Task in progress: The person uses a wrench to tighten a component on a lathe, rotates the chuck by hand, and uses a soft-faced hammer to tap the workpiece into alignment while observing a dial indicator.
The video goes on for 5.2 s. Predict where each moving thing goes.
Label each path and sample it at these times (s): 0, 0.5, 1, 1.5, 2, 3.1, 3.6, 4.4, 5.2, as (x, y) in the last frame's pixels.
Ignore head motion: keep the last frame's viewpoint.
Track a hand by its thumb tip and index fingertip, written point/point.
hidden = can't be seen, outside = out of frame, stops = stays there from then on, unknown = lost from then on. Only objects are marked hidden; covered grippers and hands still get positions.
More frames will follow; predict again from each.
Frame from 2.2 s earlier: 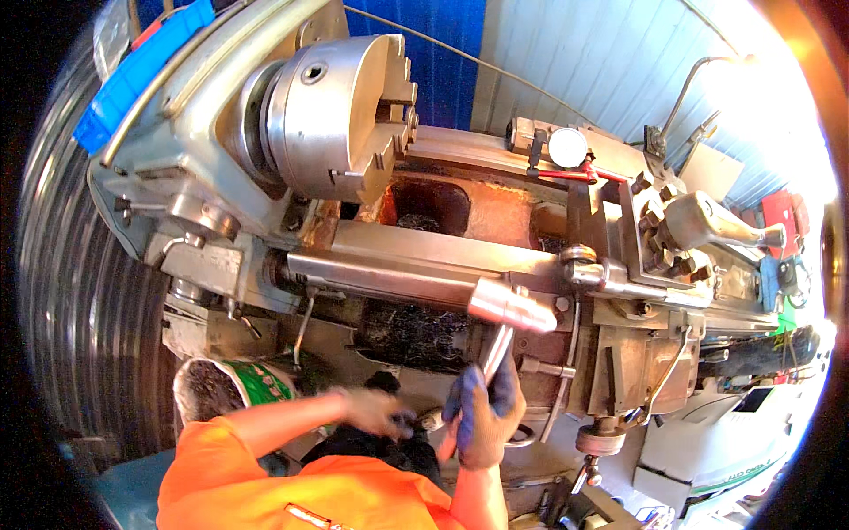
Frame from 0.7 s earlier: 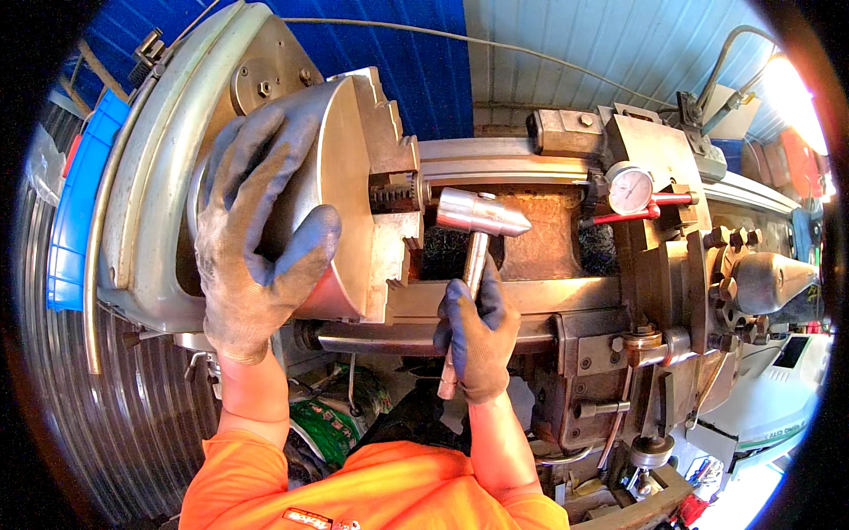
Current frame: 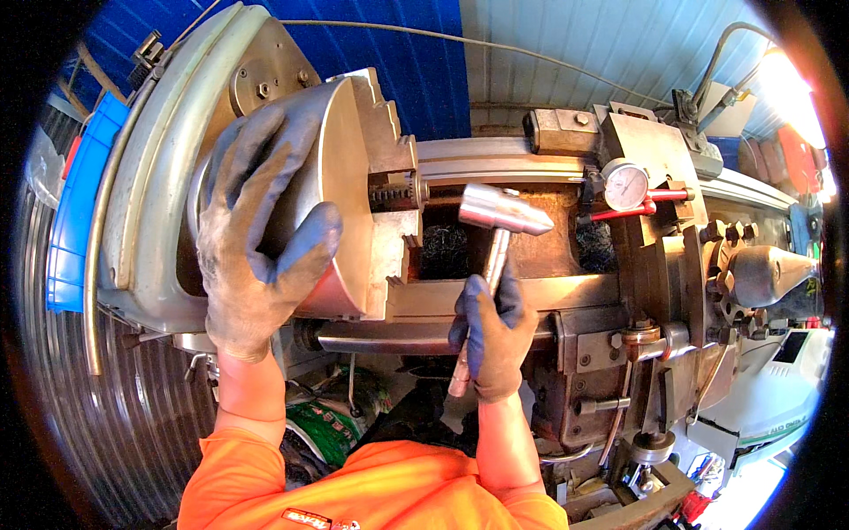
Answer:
metal-headed hammer: (501, 232) (501, 281) (738, 425) (732, 358) (727, 384) stops
steel three-jaw lathe chuck: (325, 199) (321, 188) (302, 173) (304, 171) (352, 129) stops
spoked carriage handwheel: (564, 452) (564, 452) (564, 452) (564, 452) (544, 434) (538, 433) (538, 439) stops
lathe carriage with tool post: (657, 331) (657, 331) (657, 331) (657, 331) (657, 331) (642, 326) (642, 332) (638, 332) (627, 320)
left hand: (324, 209)/(304, 129) (302, 210)/(269, 146) (265, 139)/(256, 91) (316, 124)/(313, 81) (518, 457)/(516, 447) (562, 450)/(572, 447) (535, 444)/(542, 441) (542, 442)/(546, 444) (550, 432)/(551, 427)
right hand: (471, 281)/(485, 249) (473, 346)/(490, 307) (715, 437)/(707, 434) (720, 367)/(725, 362) (720, 431)/(719, 422) (685, 455)/(681, 450) (679, 441)/(674, 439) (670, 429)/(671, 419) (663, 422)/(664, 415)

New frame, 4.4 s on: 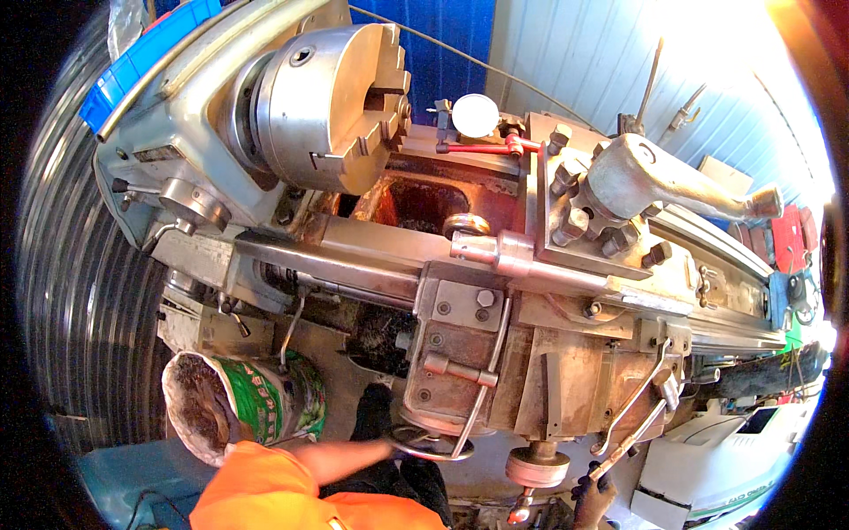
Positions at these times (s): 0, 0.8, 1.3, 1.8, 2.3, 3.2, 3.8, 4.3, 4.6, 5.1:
steel three-jaw lathe chuck: (332, 109) (332, 109) (332, 109) (332, 109) (332, 109) (332, 109) (346, 113) (349, 110) (344, 106) (342, 100)
left hand: (435, 449)/(440, 455) (446, 441)/(451, 440) (458, 441)/(464, 441) (433, 442)/(439, 440) (426, 433)/(434, 431) (362, 455)/(364, 435) (411, 45)/(420, 37) (400, 38)/(419, 32) (381, 58)/(402, 37) (359, 156)/(383, 130)
right hand: (587, 469)/(592, 459) (583, 465)/(585, 457) (578, 466)/(583, 454) (584, 457)/(580, 460) (578, 453)/(579, 454) (588, 457)/(582, 458) (589, 486)/(585, 478) (583, 477)/(578, 474) stops

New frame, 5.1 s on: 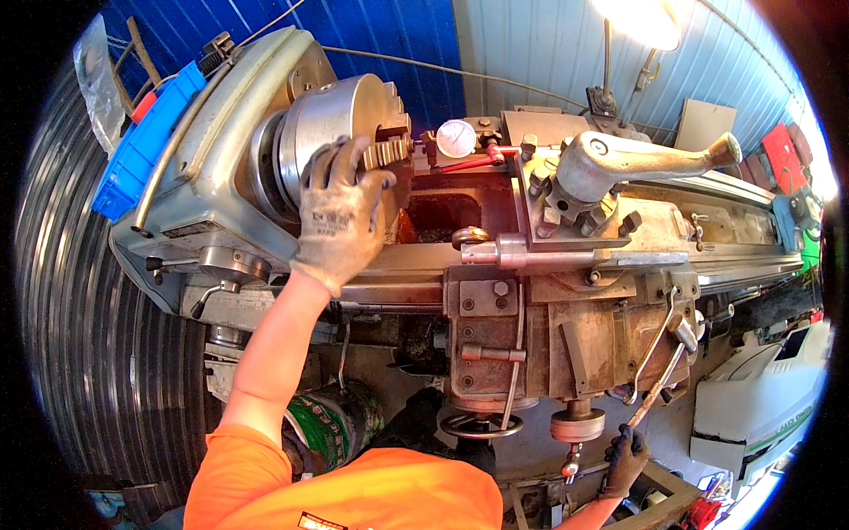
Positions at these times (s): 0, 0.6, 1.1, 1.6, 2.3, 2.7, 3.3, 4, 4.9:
left hand: (373, 199)/(387, 175) (396, 268)/(398, 252) (384, 197)/(390, 157) (365, 191)/(383, 156) (391, 273)/(406, 245) (409, 260)/(419, 230) (373, 206)/(396, 170) (393, 267)/(414, 230) (406, 274)/(407, 238)

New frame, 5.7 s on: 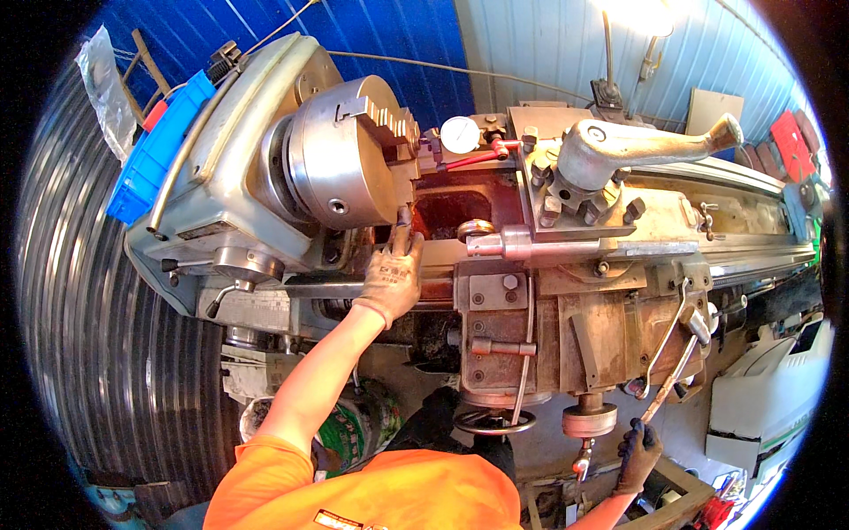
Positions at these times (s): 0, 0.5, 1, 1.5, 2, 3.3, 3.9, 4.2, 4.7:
metal-headed hammer: (690, 346) (690, 346) (690, 346) (690, 346) (690, 346) (697, 387) (560, 369) (463, 305) (410, 250)
steel three-jaw lathe chuck: (352, 152) (326, 164) stops
spoked carriage handwheel: (494, 420) (494, 420) (493, 423) (491, 426) (491, 425) (498, 422) (500, 420) (449, 404) hidden
lathe carriage with tool post: (565, 285) (565, 285) (565, 285) (560, 285) (562, 284) (576, 286) (591, 284) (553, 282) (553, 282)
left hand: (410, 271)/(413, 235) (410, 343)/(412, 322) (474, 440)/(476, 426) (513, 442)/(513, 433) (526, 453)/(526, 451) (517, 455)/(517, 445) (545, 465)/(551, 451) (424, 462)/(432, 450) (394, 369)/(396, 359)
right hand: (640, 424)/(634, 424) (637, 427)/(633, 424) (639, 433)/(635, 433) (639, 428)/(637, 425) (672, 419)/(670, 410) (679, 407)/(679, 395) (543, 412)/(556, 387) (452, 346)/(463, 320) (406, 294)/(420, 259)

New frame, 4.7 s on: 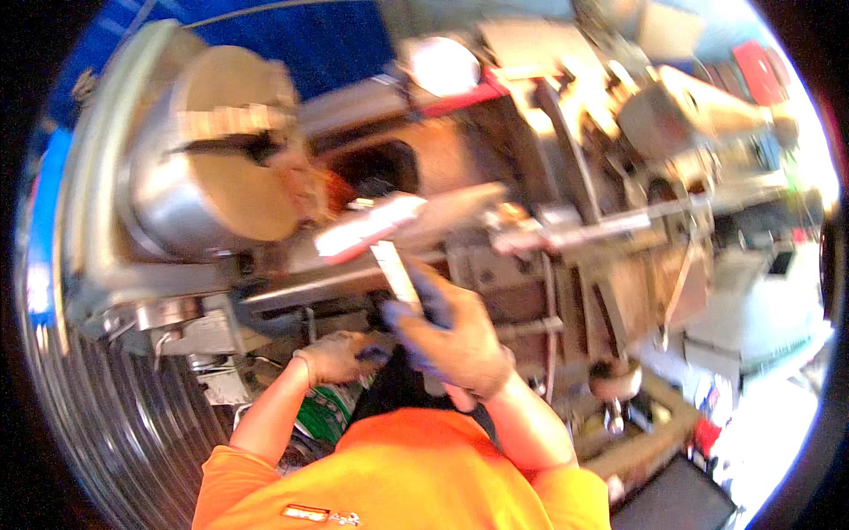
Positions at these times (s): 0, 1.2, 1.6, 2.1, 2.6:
metal-headed hammer: (379, 245) (429, 374) (445, 360) (459, 349) (414, 289)
right hand: (392, 312)/(395, 251) (448, 418)/(441, 364) (454, 410)/(455, 358) (467, 398)/(469, 346) (418, 348)/(424, 296)

